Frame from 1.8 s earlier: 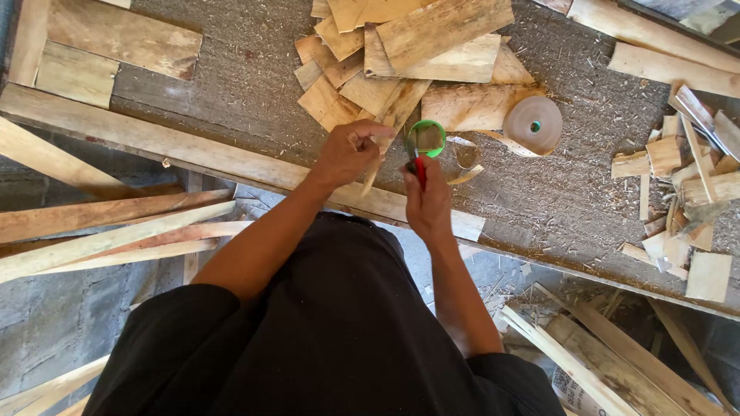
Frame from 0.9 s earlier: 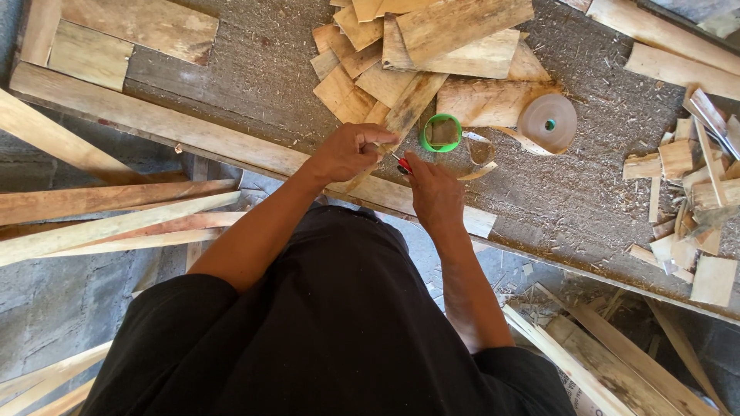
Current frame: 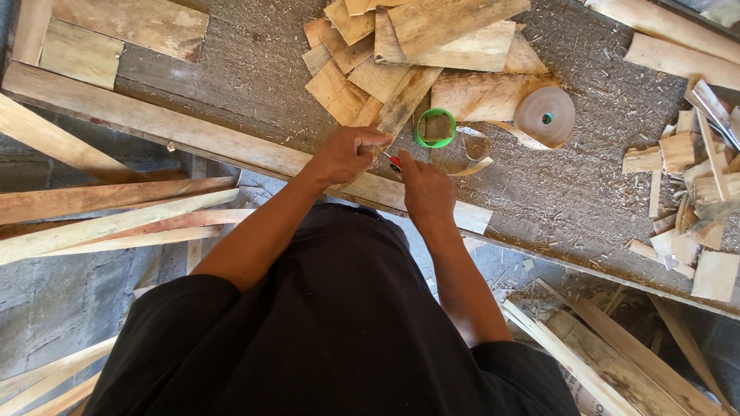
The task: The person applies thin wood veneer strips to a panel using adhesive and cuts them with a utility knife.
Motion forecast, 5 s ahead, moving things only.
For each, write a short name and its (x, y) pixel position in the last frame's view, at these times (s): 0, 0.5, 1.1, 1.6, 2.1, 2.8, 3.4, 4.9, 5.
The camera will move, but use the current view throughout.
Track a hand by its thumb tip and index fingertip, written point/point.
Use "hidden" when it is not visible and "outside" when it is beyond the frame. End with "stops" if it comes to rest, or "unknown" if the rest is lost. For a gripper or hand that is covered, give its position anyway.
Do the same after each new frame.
red utility knife: (394, 162) (405, 172) (411, 179) (396, 179) (349, 162) (337, 158) (355, 155) (341, 155) (341, 155)
short brown tape strip: (361, 171) (349, 172) (332, 174) (332, 169) (319, 168) (313, 168) (322, 156) stops
left hand: (373, 156)/(391, 140) (360, 148)/(375, 136) (346, 155)/(337, 139) (335, 152)/(332, 147) (329, 154)/(339, 142) (322, 153)/(337, 138) (331, 144)/(342, 131) (328, 140)/(333, 131) (326, 145)/(336, 133)
right hand: (401, 174)/(401, 152) (411, 182)/(413, 167) (412, 189)/(414, 174) (398, 189)/(397, 170) (354, 174)/(351, 155) (343, 169)/(341, 153) (365, 166)/(364, 155) (347, 167)/(346, 147) (346, 167)/(347, 148)

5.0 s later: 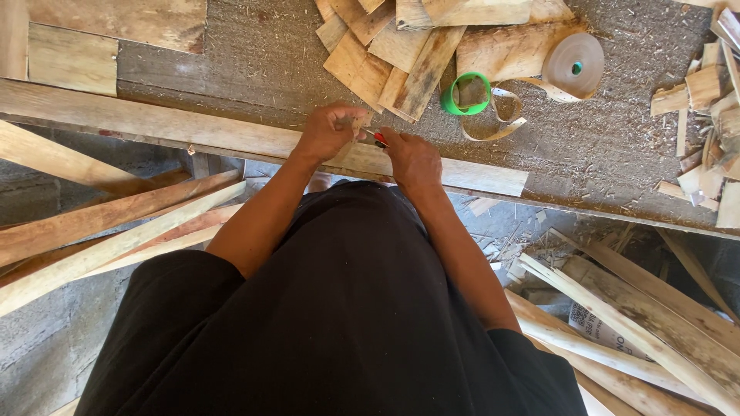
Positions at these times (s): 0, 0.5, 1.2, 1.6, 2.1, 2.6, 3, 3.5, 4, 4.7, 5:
red utility knife: (379, 139) (379, 137) (372, 130) (397, 138) (397, 138) (384, 136) (377, 136) (376, 134) (370, 131) (388, 137) (388, 137)
short brown tape strip: (349, 141) (357, 132) (358, 129) (355, 132) (349, 135) (345, 130) (357, 122) (360, 121) (362, 121) (349, 119) (340, 123)
left hand: (356, 129)/(365, 114) (359, 132)/(371, 111) (362, 131)/(372, 113) (356, 126)/(366, 100) (357, 120)/(351, 115) (347, 114)/(350, 107) (357, 130)/(364, 108) (358, 131)/(367, 108) (361, 130)/(372, 107) (350, 125)/(351, 104) (343, 132)/(333, 108)
right hand: (385, 151)/(384, 131) (387, 147)/(385, 127) (390, 144)/(383, 123) (412, 150)/(405, 135) (402, 150)/(402, 130) (391, 149)/(390, 125) (385, 145)/(380, 127) (389, 141)/(381, 125) (389, 142)/(383, 128) (402, 146)/(396, 129) (396, 147)/(395, 129)

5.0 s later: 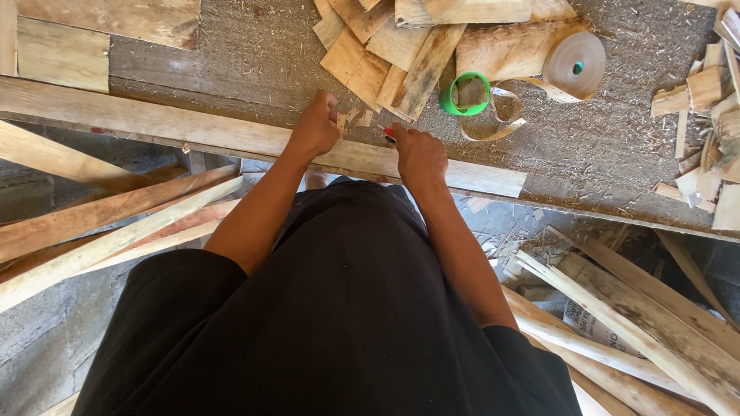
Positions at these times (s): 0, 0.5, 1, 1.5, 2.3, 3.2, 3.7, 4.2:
red utility knife: (390, 135) (379, 135) (373, 135) (389, 144) (521, 112) (541, 121) (539, 124) (545, 128)
left hand: (343, 129)/(334, 105) (351, 127)/(347, 118) (355, 129)/(359, 118) (354, 121)/(352, 106) (363, 126)/(363, 117) (498, 99)/(497, 95) (503, 82)/(517, 58) (511, 104)/(523, 102)
right hand: (398, 146)/(397, 127) (385, 143)/(382, 124) (384, 143)/(377, 126) (394, 157)/(392, 139) (506, 117)/(519, 110) (535, 128)/(539, 119) (535, 131)/(536, 120) (541, 136)/(544, 121)

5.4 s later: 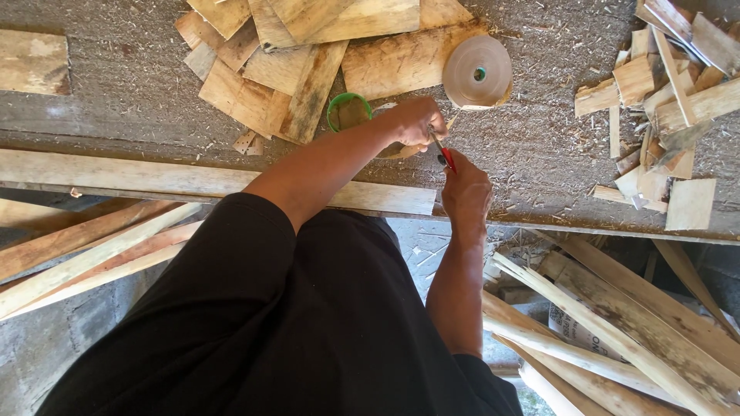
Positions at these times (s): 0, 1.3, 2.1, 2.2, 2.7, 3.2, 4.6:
red utility knife: (445, 155) (427, 149) (262, 175) (254, 175) (243, 166) (237, 164) (269, 159)
long curled brown tape strip: (402, 142) (161, 189) (124, 176) (125, 175) (122, 173) (122, 173) (133, 170)
left hand: (428, 148)/(445, 138) outside (216, 144)/(217, 144) (225, 145)/(230, 142) (237, 159)/(239, 133) (235, 156)/(238, 139) (245, 150)/(246, 127)
right hand: (445, 170)/(446, 154) (424, 162)/(428, 136) (269, 186)/(261, 163) (264, 186)/(252, 163) (259, 178)/(243, 155) (257, 171)/(238, 153) (286, 166)/(282, 155)

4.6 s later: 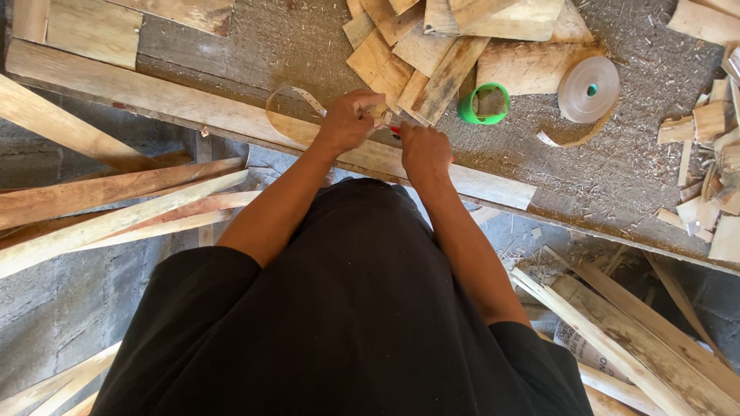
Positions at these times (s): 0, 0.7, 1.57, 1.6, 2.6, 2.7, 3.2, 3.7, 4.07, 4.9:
long curled brown tape strip: (280, 118) (288, 115) (288, 124) (288, 124) (287, 124) (289, 125) (286, 125) (300, 122) (289, 111) (294, 121)
left hand: (377, 120)/(383, 99) (361, 113)/(363, 100) (366, 125)/(373, 105) (366, 126)/(373, 105) (373, 123)/(383, 104) (369, 120)/(381, 104) (357, 119)/(355, 113) (364, 121)/(367, 103) (363, 121)/(370, 106) (373, 129)/(381, 104)
right hand: (411, 141)/(408, 131) (421, 140)/(414, 124) (403, 139)/(391, 120) (403, 139)/(391, 121) (402, 145)/(398, 136) (405, 146)/(402, 140) (412, 145)/(406, 132) (404, 152)/(402, 140) (396, 155)/(393, 136) (410, 145)/(399, 125)

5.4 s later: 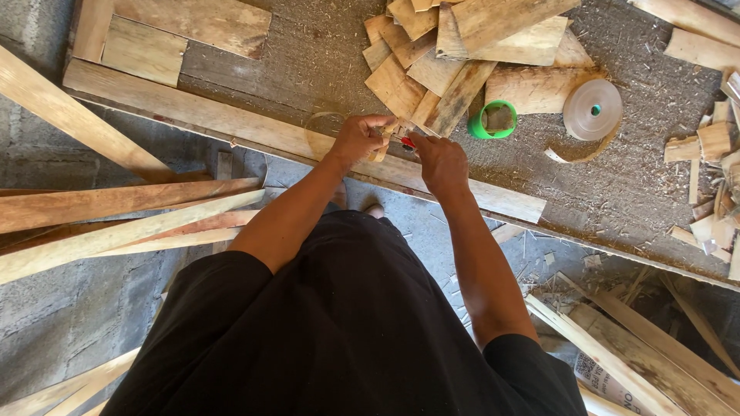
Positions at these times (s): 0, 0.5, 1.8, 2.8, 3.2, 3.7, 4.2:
red utility knife: (407, 142) (408, 140) (424, 144) (413, 143) (414, 142) (413, 141) (420, 146)
long curled brown tape strip: (314, 134) (316, 133) (322, 141) (324, 137) (325, 138) stops
right hand: (421, 151)/(410, 136) (423, 150)/(412, 134) (438, 158)/(431, 141) (428, 153)/(419, 136) (430, 150)/(421, 134) (427, 151)/(418, 135) (433, 157)/(429, 149)

